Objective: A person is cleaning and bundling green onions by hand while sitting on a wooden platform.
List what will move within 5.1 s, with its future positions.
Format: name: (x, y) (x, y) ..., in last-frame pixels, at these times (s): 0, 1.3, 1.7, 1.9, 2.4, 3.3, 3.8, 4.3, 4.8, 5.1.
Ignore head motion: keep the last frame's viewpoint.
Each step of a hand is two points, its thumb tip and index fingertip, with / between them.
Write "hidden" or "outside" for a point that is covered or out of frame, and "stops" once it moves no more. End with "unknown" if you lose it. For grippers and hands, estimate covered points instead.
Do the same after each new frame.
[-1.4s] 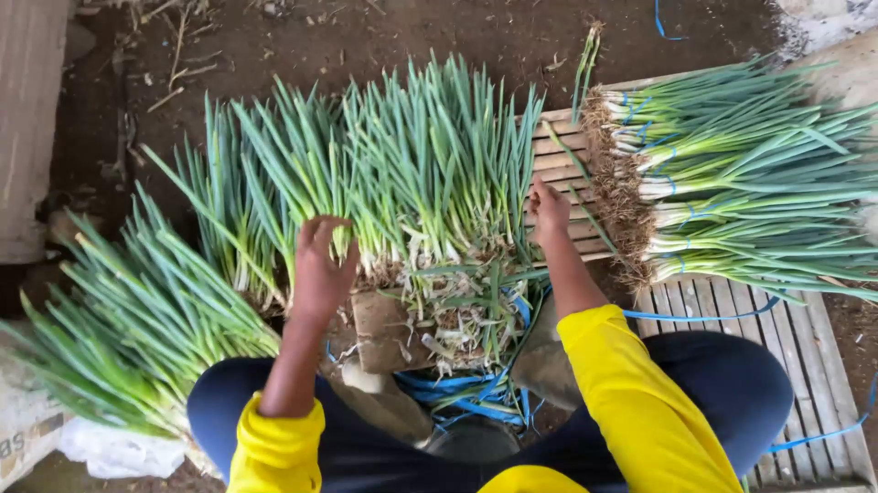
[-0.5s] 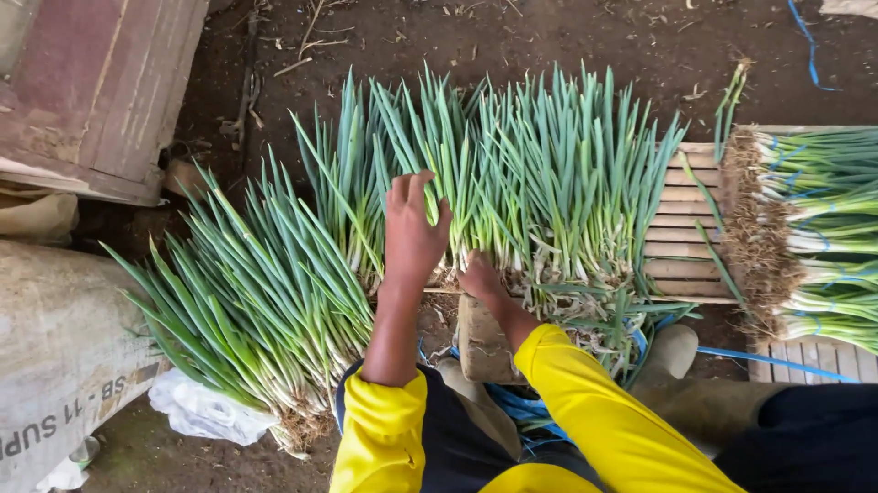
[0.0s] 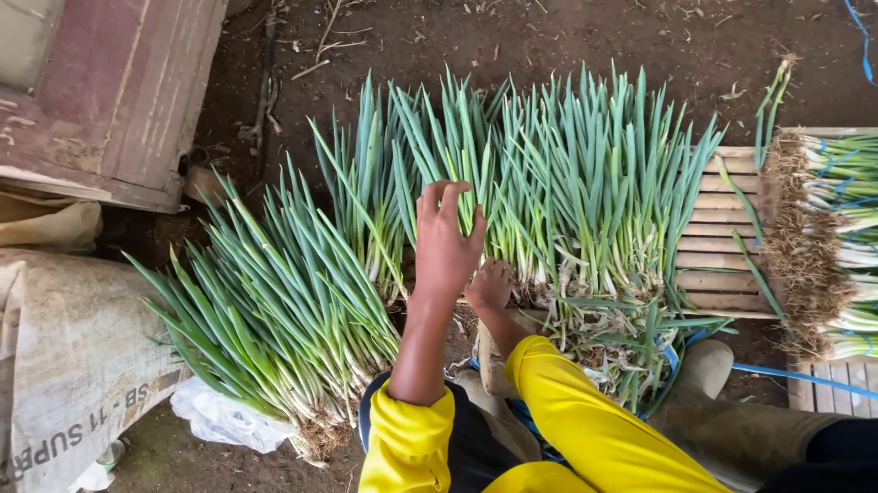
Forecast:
bunch of green onions: (499, 210) (499, 210) (499, 210) (508, 201) (527, 171) (512, 208) (503, 215) (533, 205) (516, 205) (515, 207)
left hand: (473, 210)/(470, 190) (492, 218)/(486, 197) (530, 268)/(516, 253) (548, 295)/(525, 284) (644, 267)/(575, 259) (614, 290)/(618, 270) (584, 277)/(601, 280) (603, 303)/(588, 291) (635, 325)/(621, 328) (626, 320)/(603, 316)
right hand: (468, 280)/(491, 261) (506, 293)/(523, 280) (539, 309)/(551, 296) (549, 319)/(563, 297) (612, 426)/(614, 344) (672, 332)/(660, 322) (682, 350)/(651, 336) (661, 352)/(630, 350) (650, 352)/(646, 347) (654, 344)/(642, 335)

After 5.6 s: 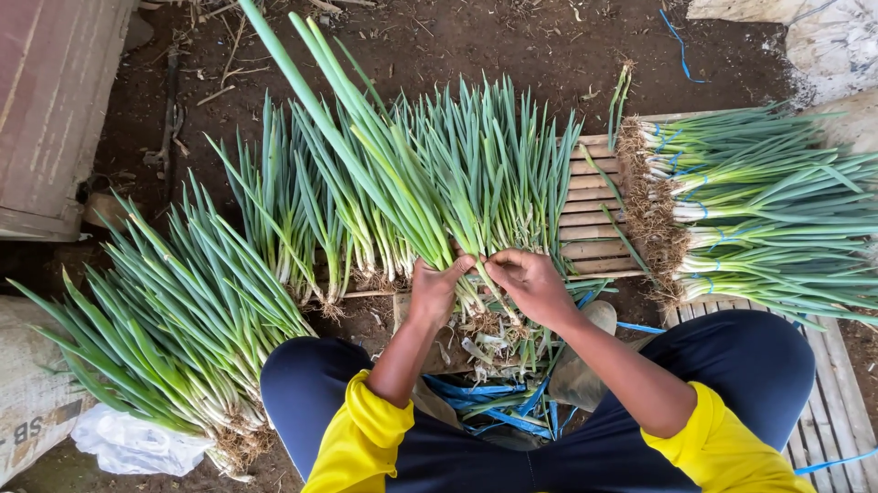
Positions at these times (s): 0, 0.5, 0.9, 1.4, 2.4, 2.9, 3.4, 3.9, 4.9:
bunch of green onions: (412, 205) (412, 208) (407, 212) (412, 210) (303, 230) (351, 213) (344, 209) (353, 211) (367, 221)
left hand: (463, 280)/(454, 263) (470, 260)/(436, 261) (472, 269)/(463, 269) (469, 273)/(446, 266) (379, 221)/(377, 213) (429, 263)/(420, 246) (426, 232)/(392, 250) (429, 242)/(429, 254) (430, 238)/(437, 230)
right hand: (488, 276)/(484, 276) (494, 269)/(496, 263) (492, 269)/(491, 262) (495, 267)/(492, 263) (610, 200)/(604, 201) (493, 298)/(494, 288) (484, 306)/(481, 306) (503, 323)/(499, 326) (499, 275)/(504, 263)

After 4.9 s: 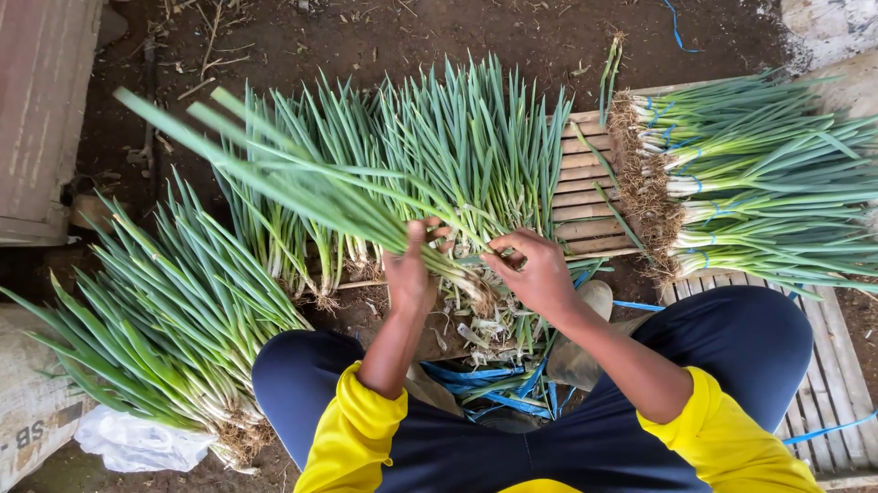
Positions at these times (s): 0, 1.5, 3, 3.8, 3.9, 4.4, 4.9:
bunch of green onions: (350, 210) (380, 201) (309, 203) (428, 196) (439, 199) (432, 199) (395, 197)
left hand: (416, 224)/(423, 216) (458, 242)/(439, 246) (372, 208)/(369, 203) (472, 244)/(464, 250) (455, 249)/(454, 254) (463, 247)/(468, 249) (433, 236)/(441, 240)
right hand: (487, 258)/(492, 246) (481, 269)/(485, 260) (465, 335)/(467, 338) (476, 286)/(476, 293) (473, 291)/(476, 296) (470, 307)/(466, 304) (466, 349)/(467, 352)

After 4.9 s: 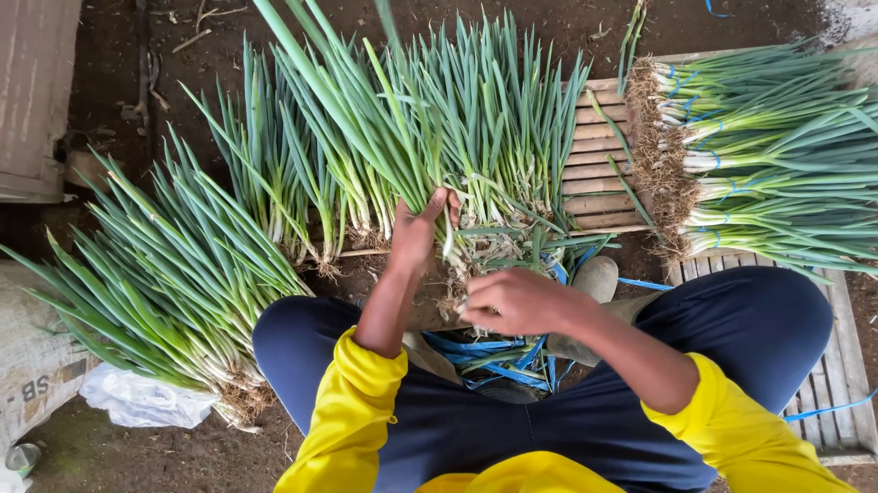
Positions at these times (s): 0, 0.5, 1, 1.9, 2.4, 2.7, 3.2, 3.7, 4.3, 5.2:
bunch of green onions: (401, 157) (414, 163) (421, 173) (415, 172) (421, 164) (423, 162) (430, 163) (430, 167) (435, 162) (444, 162)
left hand: (440, 201)/(448, 205) (445, 209)/(445, 204) (449, 194)/(456, 195) (433, 199)/(434, 203) (437, 183)/(458, 181) (448, 187)/(457, 197) (447, 188)/(467, 188) (440, 209)/(438, 198) (456, 200)/(457, 183) (451, 206)/(454, 195)
right hand: (470, 317)/(471, 320) (499, 243)/(505, 237) (503, 219)/(495, 222) (480, 268)/(475, 246) (479, 259)/(465, 253) (474, 264)/(454, 273) (479, 253)/(483, 235) (488, 237)/(488, 224) (495, 234)/(485, 219) (476, 236)/(474, 228)

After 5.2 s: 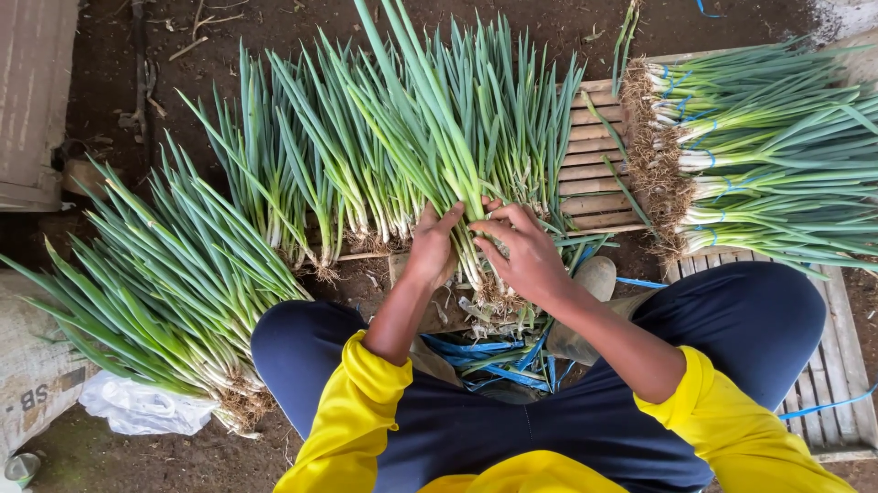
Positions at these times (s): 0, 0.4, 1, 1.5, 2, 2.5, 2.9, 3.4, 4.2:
bunch of green onions: (442, 164) (453, 167) (417, 160) (443, 162) (445, 164) (454, 165) (413, 162) (383, 160) (416, 164)
left hand: (450, 209)/(452, 198) (466, 206)/(440, 201) (424, 205)/(421, 201) (455, 208)/(440, 195) (466, 194)/(447, 181) (469, 197)/(451, 187) (430, 198)/(454, 195) (404, 191)/(417, 182) (431, 194)/(438, 191)
right hand: (475, 238)/(473, 230) (477, 244)/(479, 241) (473, 290)/(469, 284) (474, 246)/(475, 236) (481, 249)/(482, 242) (478, 241)/(477, 232) (476, 248)/(474, 243) (509, 321)/(508, 321) (489, 264)/(490, 245)

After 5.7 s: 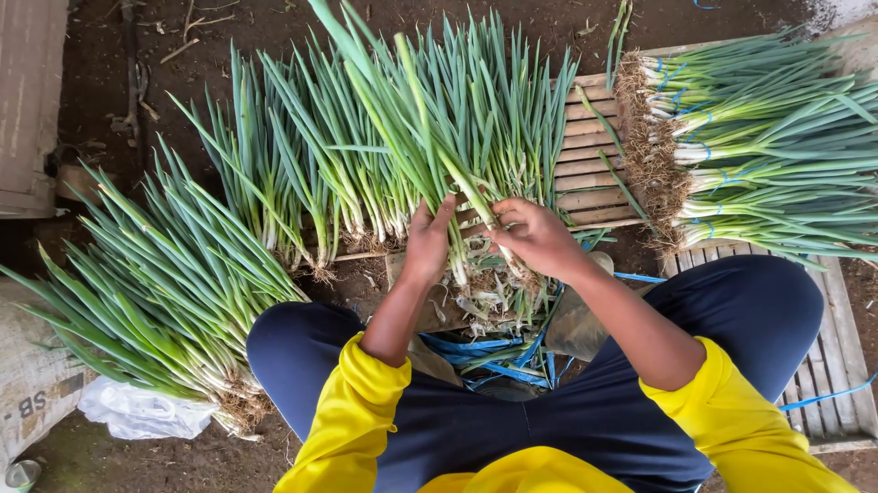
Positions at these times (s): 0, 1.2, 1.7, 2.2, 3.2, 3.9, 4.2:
bunch of green onions: (428, 164) (433, 169) (443, 162) (454, 140) (370, 81) (402, 90) (383, 85)
left hand: (428, 210)/(434, 204) (464, 211)/(460, 213) (503, 216)/(491, 209) (496, 192)/(489, 200) (442, 147)/(460, 144) (456, 138)/(457, 158) (433, 115)/(431, 136)
right hand: (489, 237)/(493, 211) (482, 225)/(487, 223) (527, 201)/(523, 193) (524, 201)/(521, 196) (502, 140)/(497, 149) (484, 177)/(488, 204) (489, 198)/(493, 227)

